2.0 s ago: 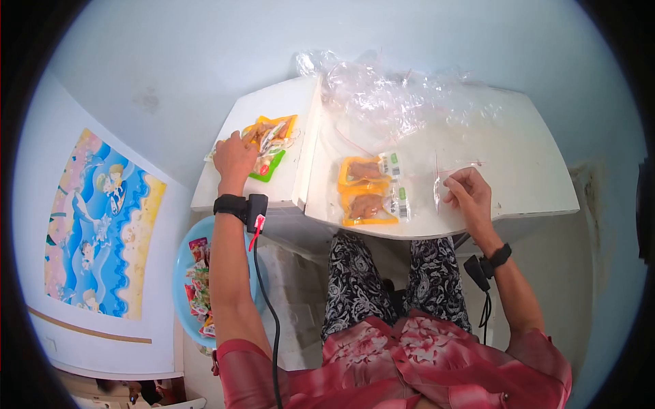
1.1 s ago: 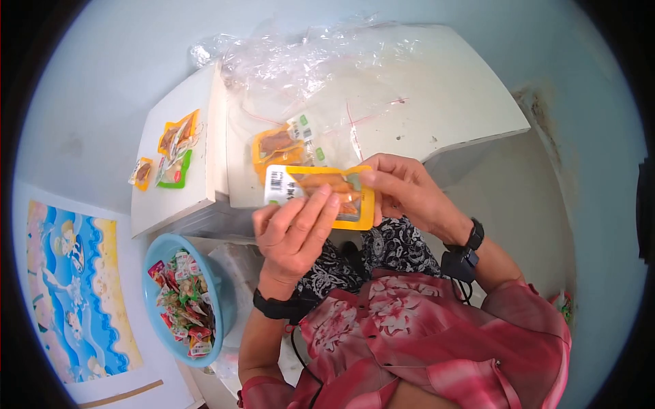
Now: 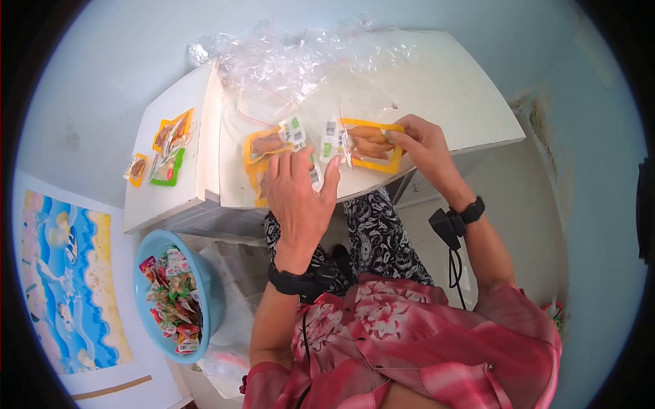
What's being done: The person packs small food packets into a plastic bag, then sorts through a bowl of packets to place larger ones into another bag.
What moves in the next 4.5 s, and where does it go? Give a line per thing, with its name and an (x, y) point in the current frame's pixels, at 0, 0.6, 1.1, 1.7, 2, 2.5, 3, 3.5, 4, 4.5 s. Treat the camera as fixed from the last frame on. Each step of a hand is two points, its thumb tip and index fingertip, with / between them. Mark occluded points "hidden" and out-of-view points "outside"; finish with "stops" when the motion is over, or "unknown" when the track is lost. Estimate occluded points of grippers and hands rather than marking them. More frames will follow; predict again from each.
yellow snack packet with meat strips: (362, 144) (371, 163) (408, 149) (357, 148) (309, 162) (303, 175) (288, 176) stops
left hand: (330, 163)/(314, 152) (373, 190)/(361, 184) (348, 176)/(322, 168) (339, 150)/(333, 150) (347, 151)/(343, 154) (265, 181)/(248, 163) (249, 187)/(225, 168) (204, 191)/(186, 174) (175, 132)/(165, 133) (150, 159)/(154, 140)
right hand: (391, 134)/(391, 134) (411, 175)/(413, 167) (430, 141)/(428, 139) (380, 144)/(375, 138) (348, 150)/(342, 150) (333, 157)/(337, 161) (312, 160)/(316, 158) (347, 142)/(348, 143) (356, 136)/(355, 138) (379, 123)/(376, 121)

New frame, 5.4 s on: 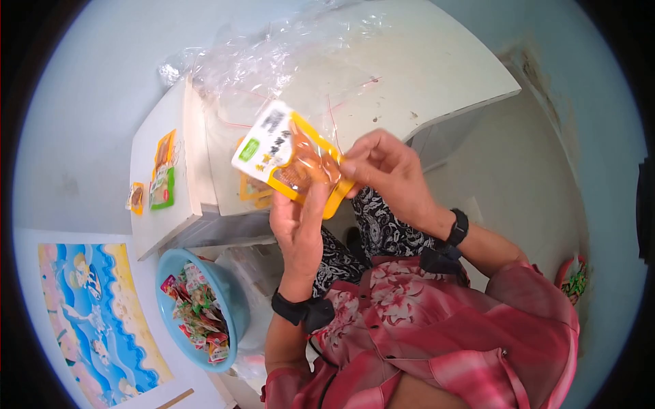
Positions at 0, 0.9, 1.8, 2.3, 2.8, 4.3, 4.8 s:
yellow snack packet with chicken wing: (294, 161) (401, 123) (329, 127) (269, 147) (260, 148) (252, 147) (253, 148)
clear zip bag holding yellow packets: hidden (288, 153) (279, 150) (269, 157) stops
left hand: (319, 188)/(302, 157) (333, 154)/(299, 142) (304, 138)/(302, 142) (313, 134)/(310, 135) (280, 189)/(267, 180) (251, 184)/(218, 164) (248, 185)/(217, 164)
right hand: (345, 167)/(347, 153) (423, 110)/(420, 112) (353, 108)/(348, 111) (280, 129)/(277, 127) (293, 156)/(280, 119) (264, 131)/(280, 139) (266, 135)/(281, 143)

